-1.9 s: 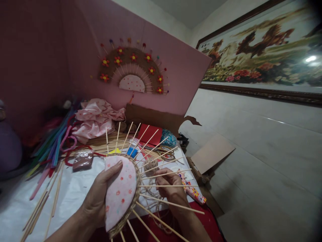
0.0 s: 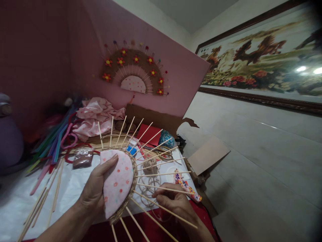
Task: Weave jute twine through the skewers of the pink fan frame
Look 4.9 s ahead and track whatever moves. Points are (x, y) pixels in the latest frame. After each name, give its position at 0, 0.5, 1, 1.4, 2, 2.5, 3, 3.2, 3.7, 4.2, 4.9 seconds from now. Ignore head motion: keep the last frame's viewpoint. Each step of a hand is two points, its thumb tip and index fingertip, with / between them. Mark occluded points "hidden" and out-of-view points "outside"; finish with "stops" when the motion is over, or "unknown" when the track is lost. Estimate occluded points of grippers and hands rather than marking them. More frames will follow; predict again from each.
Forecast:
pink fan frame with skewers: (120, 180) (121, 180) (126, 180) (128, 185) (131, 188) (131, 187) (132, 190) (133, 191) (135, 193) (137, 189) (142, 200)
loose jute twine strand: (149, 192) (149, 191) (152, 191) (151, 194) (154, 193) (154, 193) (155, 192) (156, 194) (156, 194) (156, 193) (156, 200)
left hand: (121, 160)/(123, 159) (122, 160)/(123, 159) (126, 162)/(126, 160) (125, 167)/(124, 164) (125, 165)/(125, 164) (124, 165)/(123, 162) (126, 166)/(125, 164) (128, 168)/(126, 164) (129, 169)/(128, 166) (123, 161)/(109, 151) (150, 170)/(153, 173)
right hand: (156, 197)/(155, 197) (153, 189)/(154, 195) (160, 179)/(154, 171) (157, 174)/(157, 174) (159, 177)/(159, 174) (160, 176)/(160, 174) (163, 179)/(155, 173) (168, 179)/(154, 173) (170, 175)/(154, 173) (163, 176)/(157, 172) (159, 178)/(154, 173)

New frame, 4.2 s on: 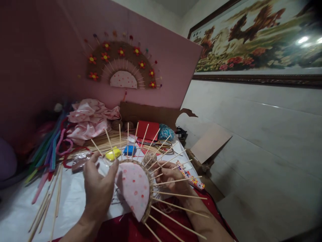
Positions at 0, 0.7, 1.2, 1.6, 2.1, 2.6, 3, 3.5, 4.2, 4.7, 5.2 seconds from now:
pink fan frame with skewers: (136, 186) (143, 196) (143, 198) (143, 200) (143, 199) (143, 200) (142, 200) (142, 199) (140, 184) (134, 183) (127, 189)
loose jute twine strand: (155, 188) (157, 195) (157, 196) (157, 195) (157, 196) (157, 196) (157, 195) (157, 195) (161, 189) (158, 189) (157, 187)
left hand: (119, 161)/(104, 152) (148, 166)/(152, 168) (147, 164)/(149, 165) (147, 164)/(149, 165) (146, 165)/(149, 165) (146, 165)/(147, 165) (145, 164)/(146, 168) (145, 162)/(145, 167) (120, 155)/(118, 151) (135, 170)/(135, 168) (131, 172)/(129, 171)
right hand: (162, 170)/(156, 167) (158, 172)/(153, 168) (157, 174)/(154, 168) (156, 176)/(153, 168) (157, 175)/(154, 168) (157, 177)/(153, 168) (156, 178)/(153, 169) (155, 178)/(153, 168) (166, 167)/(162, 161) (165, 174)/(158, 162) (184, 152)/(183, 155)

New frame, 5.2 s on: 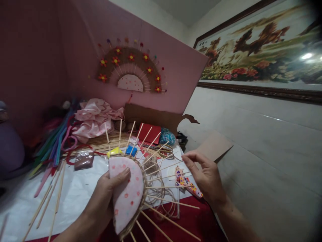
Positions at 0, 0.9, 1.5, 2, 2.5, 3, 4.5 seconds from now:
pink fan frame with skewers: (128, 190) (124, 188) (119, 188) (113, 183) (113, 185) stops
loose jute twine strand: (157, 190) (152, 187) (150, 187) (148, 187) (147, 189) (148, 189) (151, 188)
left hand: (133, 173)/(131, 172) (130, 171)/(128, 172) (126, 171)/(123, 171) (118, 168)/(115, 165) (116, 167)/(114, 167) (117, 168)/(114, 167) (115, 170)/(114, 165)
right hand: (185, 158)/(185, 160) (155, 170)/(152, 168) (155, 167)/(150, 165) (151, 175)/(153, 179) (149, 176)/(149, 184) (151, 175)/(153, 184) (156, 169)/(159, 173)

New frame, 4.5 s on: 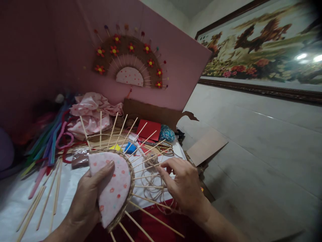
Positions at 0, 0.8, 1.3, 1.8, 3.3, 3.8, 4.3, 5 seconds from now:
pink fan frame with skewers: (115, 185) (113, 184) (113, 185) (114, 184) hidden (170, 147) (133, 177) (115, 184)
floral hot glue gun: hidden (183, 175) (185, 171) (184, 171) (211, 171) (269, 182) (233, 183) (173, 185)
right hand: (160, 168)/(163, 172) (186, 185)/(185, 177) (188, 179)/(187, 174) (189, 179)/(187, 176) (209, 175)/(208, 171) (258, 186)/(254, 182) unknown

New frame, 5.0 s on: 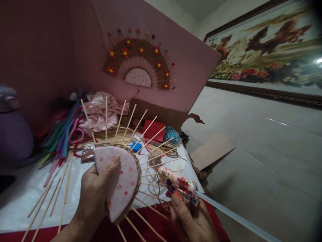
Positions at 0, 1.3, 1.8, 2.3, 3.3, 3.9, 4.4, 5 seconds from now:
pink fan frame with skewers: (122, 179) (124, 182) (125, 183) (125, 183) (124, 183) (124, 184) (124, 184) (115, 177)
floral hot glue gun: (179, 185) hidden (177, 186) (179, 186) (180, 186) (180, 186) (195, 174) (207, 165)
left hand: (122, 158)/(119, 161) (124, 162)/(120, 164) (125, 163)/(122, 165) (125, 162)/(121, 165) (123, 163)/(120, 165) (123, 163)/(121, 165) (124, 163)/(120, 164) (115, 160)/(115, 155)

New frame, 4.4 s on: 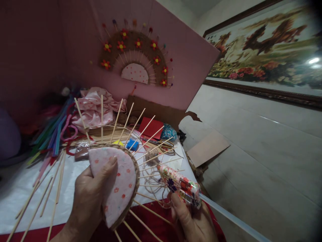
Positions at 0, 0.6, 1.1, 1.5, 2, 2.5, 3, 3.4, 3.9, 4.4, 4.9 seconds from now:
pink fan frame with skewers: (119, 182) (109, 175) (105, 174) (110, 177) (109, 178) (109, 179) (111, 181) stops
floral hot glue gun: (191, 171) (203, 162) (182, 174) (197, 187) stops
left hand: (118, 161)/(115, 162) (110, 158)/(109, 153) (106, 155)/(108, 150) (111, 157)/(108, 153) (110, 156)/(104, 155) (111, 158)/(105, 155) (112, 158)/(106, 157) (113, 159)/(108, 159) stops

